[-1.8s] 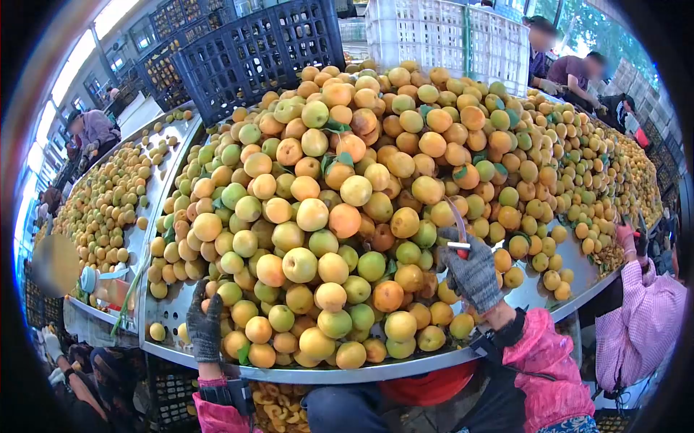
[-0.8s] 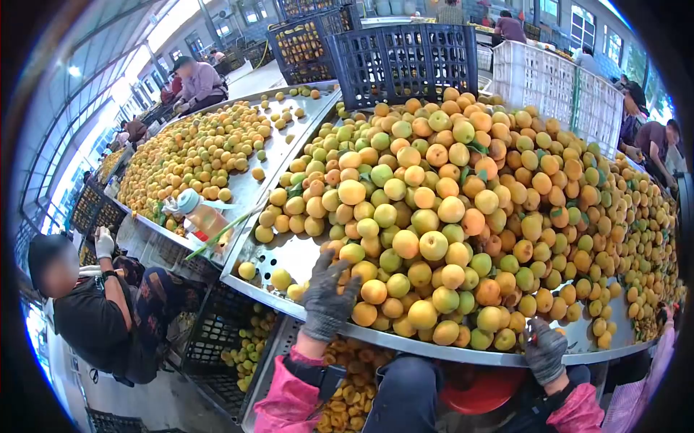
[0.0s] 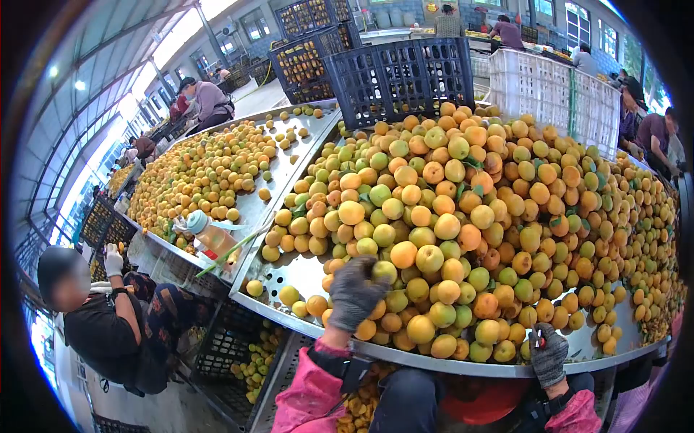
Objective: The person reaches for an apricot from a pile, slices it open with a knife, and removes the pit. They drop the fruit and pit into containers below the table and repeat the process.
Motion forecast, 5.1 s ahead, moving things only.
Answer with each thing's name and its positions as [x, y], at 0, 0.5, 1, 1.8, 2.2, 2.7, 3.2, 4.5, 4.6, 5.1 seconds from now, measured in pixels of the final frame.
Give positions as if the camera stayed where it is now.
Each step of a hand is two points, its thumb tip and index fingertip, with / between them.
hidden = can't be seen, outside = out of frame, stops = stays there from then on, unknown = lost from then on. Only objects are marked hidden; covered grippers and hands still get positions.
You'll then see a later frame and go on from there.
curved pitting knife: [538, 338] [539, 339] [539, 337] [544, 338] [545, 339] [548, 339] [547, 338] [564, 345] [573, 368] [532, 406]
yellow-green apricot: [381, 195] [381, 195] [381, 195] [381, 195] [381, 195] [381, 195] [384, 193] [484, 361] [488, 370] [478, 398]
small green apricot: [383, 273] [370, 249] [284, 254] [293, 268] stops
green leaf: hidden hidden hidden hidden hidden hidden hidden [515, 364] [522, 375] [522, 415]
left hand: [387, 276]/[374, 260] [374, 259]/[368, 235] [289, 258]/[277, 244] [264, 281]/[260, 274] [356, 191]/[352, 194] [381, 189]/[375, 175] [386, 176]/[390, 180] [494, 351]/[503, 350] [496, 359]/[509, 359] [480, 392]/[499, 387]
right hand: [533, 338]/[538, 329] [535, 335]/[538, 329] [535, 335]/[538, 327] [537, 334]/[540, 330] [537, 334]/[539, 329] [538, 335]/[541, 329] [537, 337]/[540, 331] [551, 339]/[553, 334] [553, 360]/[557, 353] [523, 418]/[530, 401]

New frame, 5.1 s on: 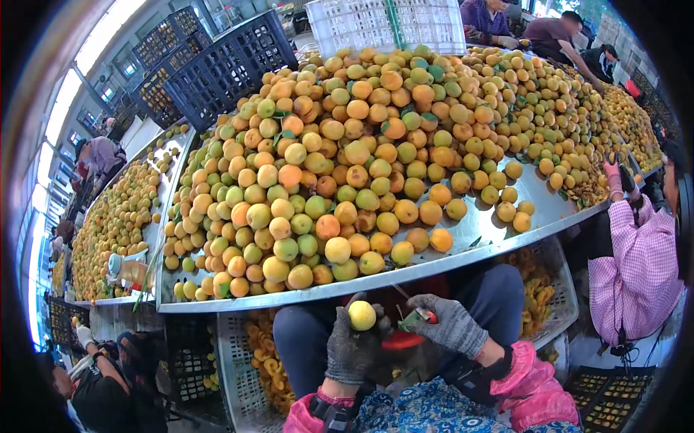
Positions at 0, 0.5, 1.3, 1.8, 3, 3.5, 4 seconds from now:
curved pitting knife: [418, 309] [409, 324] [423, 327] [439, 340] [433, 351] [421, 353] [431, 329]
yellow-green apricot: [361, 316] [395, 321] [413, 330] [416, 339] [409, 348] [400, 347] [387, 328]
left hand: [337, 307]/[364, 298] [381, 328]/[416, 313] [400, 342]/[427, 319] [422, 353]/[426, 324] [423, 361]/[418, 330] [412, 361]/[405, 335] [402, 333]/[388, 313]
right hand: [411, 324]/[413, 304] [410, 346]/[414, 330] [423, 352]/[423, 337] [441, 360]/[437, 344] [437, 362]/[432, 350] [433, 363]/[432, 351] [433, 349]/[437, 342]

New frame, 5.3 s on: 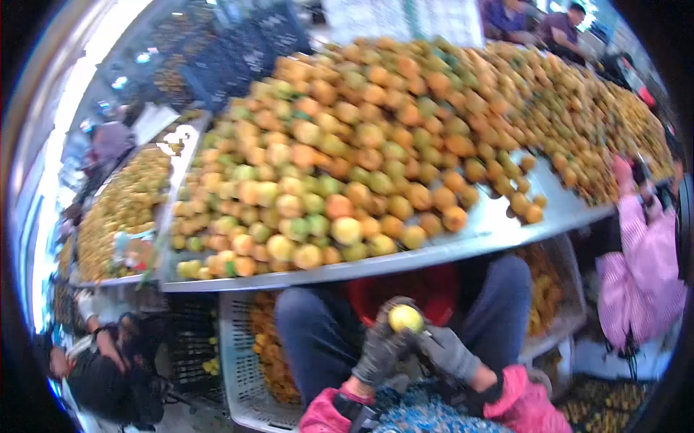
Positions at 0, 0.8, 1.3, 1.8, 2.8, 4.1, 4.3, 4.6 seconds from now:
curved pitting knife: hidden [499, 261] [458, 242] [379, 233] [241, 320] [426, 311] [433, 310] [459, 299]
yellow-green apricot: [404, 319] [399, 328] [412, 341] [365, 339] [236, 344] [402, 336] [406, 335] [394, 340]
left hand: [415, 329]/[411, 302] [378, 309]/[409, 309] [406, 322]/[421, 318] [354, 315]/[367, 306] [224, 341]/[245, 325] [404, 335]/[400, 325] [407, 334]/[400, 316] [384, 334]/[398, 322]
right hand: [419, 339]/[412, 340] [491, 269]/[468, 282] [450, 254]/[435, 263] [368, 248]/[356, 269] [233, 345]/[237, 326] [405, 331]/[409, 324] [408, 326]/[412, 318] [432, 311]/[428, 308]

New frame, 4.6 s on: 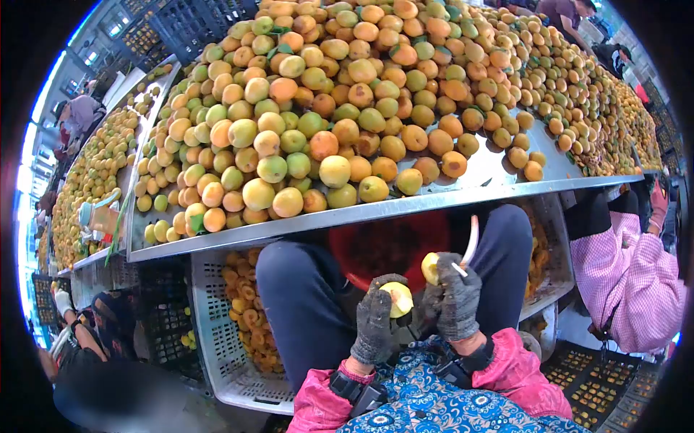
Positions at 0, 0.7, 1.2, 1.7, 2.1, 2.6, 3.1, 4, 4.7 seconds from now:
curved pitting knife: [470, 251] [422, 250] [418, 273] [400, 287] [401, 289] [398, 300] [407, 305] [390, 274] [417, 267]
yellow-green apricot: [396, 300] [390, 311] [379, 297] [382, 297] [385, 291] [386, 293] [391, 298] [396, 287] [400, 290]
left hand: [385, 293]/[397, 279] [380, 306]/[393, 282] [361, 287]/[383, 285] [350, 289]/[383, 283] [361, 284]/[391, 279] [395, 293]/[391, 281] [384, 289]/[388, 284] [393, 286]/[399, 281] [404, 304]/[392, 283]
right hand: [439, 265]/[433, 262] [399, 286]/[397, 270] [408, 295]/[409, 289] [401, 305]/[393, 309] [391, 308]/[386, 310] [393, 322]/[395, 305] [398, 311]/[396, 318] [405, 300]/[402, 316] [399, 294]/[403, 276]

